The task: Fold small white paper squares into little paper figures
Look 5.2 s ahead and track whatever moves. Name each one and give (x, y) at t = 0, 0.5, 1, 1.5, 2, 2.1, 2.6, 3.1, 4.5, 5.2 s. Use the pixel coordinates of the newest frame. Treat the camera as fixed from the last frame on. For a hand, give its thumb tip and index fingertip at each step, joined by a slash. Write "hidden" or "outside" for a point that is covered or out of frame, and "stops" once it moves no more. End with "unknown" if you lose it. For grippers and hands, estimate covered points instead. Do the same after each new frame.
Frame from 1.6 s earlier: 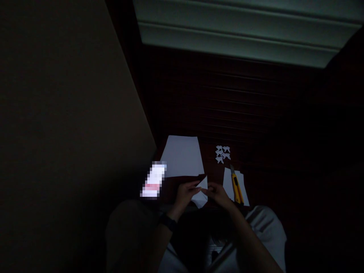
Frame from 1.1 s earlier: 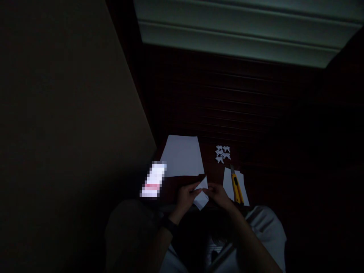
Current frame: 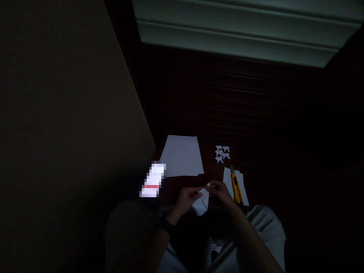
right hand: (208, 187)/(207, 187) (208, 186)/(207, 186) (209, 185)/(207, 185) (210, 185)/(208, 185) (210, 184)/(208, 185) (210, 184)/(208, 184) (210, 184)/(209, 185) (206, 187)/(210, 193) (207, 186)/(207, 191) (205, 188)/(207, 195)

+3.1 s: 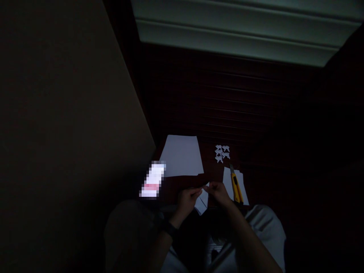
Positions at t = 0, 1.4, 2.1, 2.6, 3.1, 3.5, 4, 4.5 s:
left hand: (201, 191)/(203, 188) (200, 191)/(203, 187) (199, 189)/(200, 185) stops
right hand: (206, 187)/(211, 193) (207, 185)/(208, 191) (206, 188)/(207, 194) (206, 187)/(207, 194) (206, 187)/(208, 194) (205, 187)/(208, 194) (205, 190)/(207, 197) (204, 192)/(207, 200)

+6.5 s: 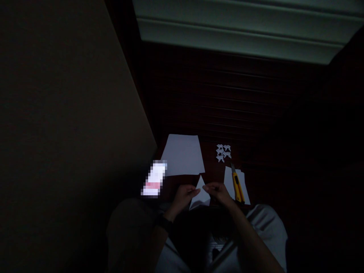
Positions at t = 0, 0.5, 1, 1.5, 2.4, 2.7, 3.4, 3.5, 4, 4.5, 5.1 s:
partly folded white paper square: (201, 194) (203, 209) (204, 210) (209, 210) (213, 214) (215, 214) (213, 212) (214, 212) (204, 205) (200, 190) (198, 193)
left hand: (199, 191)/(199, 194) (201, 189)/(200, 194) (198, 186)/(200, 188) (200, 191)/(200, 194) (201, 202)/(203, 203) (199, 203)/(200, 204) (195, 197)/(196, 200) (198, 193)/(199, 197) (197, 186)/(198, 190) (199, 193)/(200, 188) (199, 191)/(199, 188)
right hand: (207, 188)/(205, 189) (204, 198)/(209, 202) (204, 198)/(209, 202) (205, 196)/(204, 197) (206, 204)/(205, 202) (209, 205)/(207, 202) (209, 201)/(208, 200) (209, 202)/(207, 200) (208, 195)/(208, 196) (207, 186)/(206, 188) (205, 194)/(203, 192)

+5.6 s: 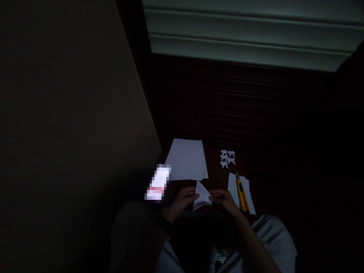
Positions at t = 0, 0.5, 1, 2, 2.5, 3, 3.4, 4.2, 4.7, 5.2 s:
partly folded white paper square: (202, 196) (202, 200) (201, 198) (204, 197) (204, 196) (207, 193) (204, 203) (211, 211) (213, 212) (210, 213)
left hand: (199, 195)/(201, 190) (197, 193)/(200, 193) (198, 194)/(201, 193) (200, 195)/(200, 187) (198, 192)/(199, 185) (202, 199)/(201, 184) (198, 190)/(201, 191) (201, 197)/(201, 200) (201, 200)/(202, 203) (194, 197)/(194, 200)
right hand: (211, 197)/(209, 193) (212, 198)/(209, 197) (212, 197)/(208, 197) (212, 191)/(211, 187) (211, 195)/(209, 188) (214, 189)/(211, 192) (208, 200)/(206, 191) (210, 198)/(210, 201) stops

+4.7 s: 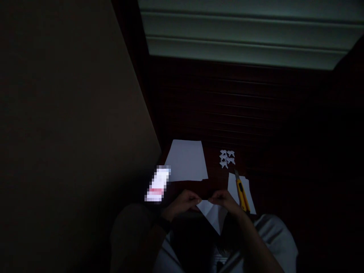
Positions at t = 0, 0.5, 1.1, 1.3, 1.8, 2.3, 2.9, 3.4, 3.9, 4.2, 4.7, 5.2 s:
partly folded white paper square: (214, 213) (211, 214) (211, 212) (210, 212) (205, 209) (207, 210) (203, 200) (204, 201) (208, 201) (207, 202) (208, 204) (210, 198)
left hand: (201, 201)/(203, 204) (194, 198)/(194, 201) (194, 194)/(194, 197) (202, 197)/(201, 200) (198, 191)/(199, 192) (196, 187)/(198, 184) (199, 191)/(201, 191) (199, 190)/(202, 192) (203, 195)/(203, 190) (203, 195)/(203, 191) (207, 197)/(207, 193) (206, 195)/(208, 190)
right hand: (211, 200)/(212, 202) (210, 202)/(211, 203) (211, 200)/(211, 202) (211, 200)/(210, 201) (213, 204)/(207, 198) (209, 201)/(205, 196) (212, 191)/(213, 200) (211, 191)/(209, 189) unknown

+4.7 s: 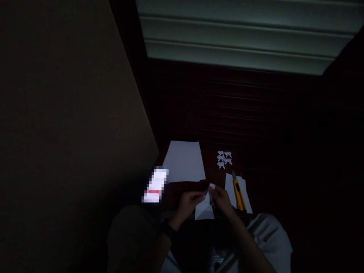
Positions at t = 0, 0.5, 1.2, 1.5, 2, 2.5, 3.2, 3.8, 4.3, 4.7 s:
partly folded white paper square: (205, 204) (207, 199) (207, 193) (208, 193) (206, 193) (206, 194) (206, 197) stops
left hand: (204, 197)/(205, 194) (204, 196)/(205, 191) (205, 189)/(203, 185) (205, 189)/(204, 186) (204, 188)/(204, 186) (203, 188)/(202, 185) (203, 187)/(205, 190) (202, 188)/(204, 188) (202, 190)/(202, 186) (200, 190)/(201, 186)
right hand: (212, 188)/(210, 193) (211, 189)/(211, 189) (212, 189)/(209, 184) (212, 187)/(209, 184) (210, 188)/(209, 183) (214, 184)/(212, 182) (209, 184)/(209, 189) (209, 188)/(207, 187) (207, 189)/(212, 185) (206, 189)/(208, 184)

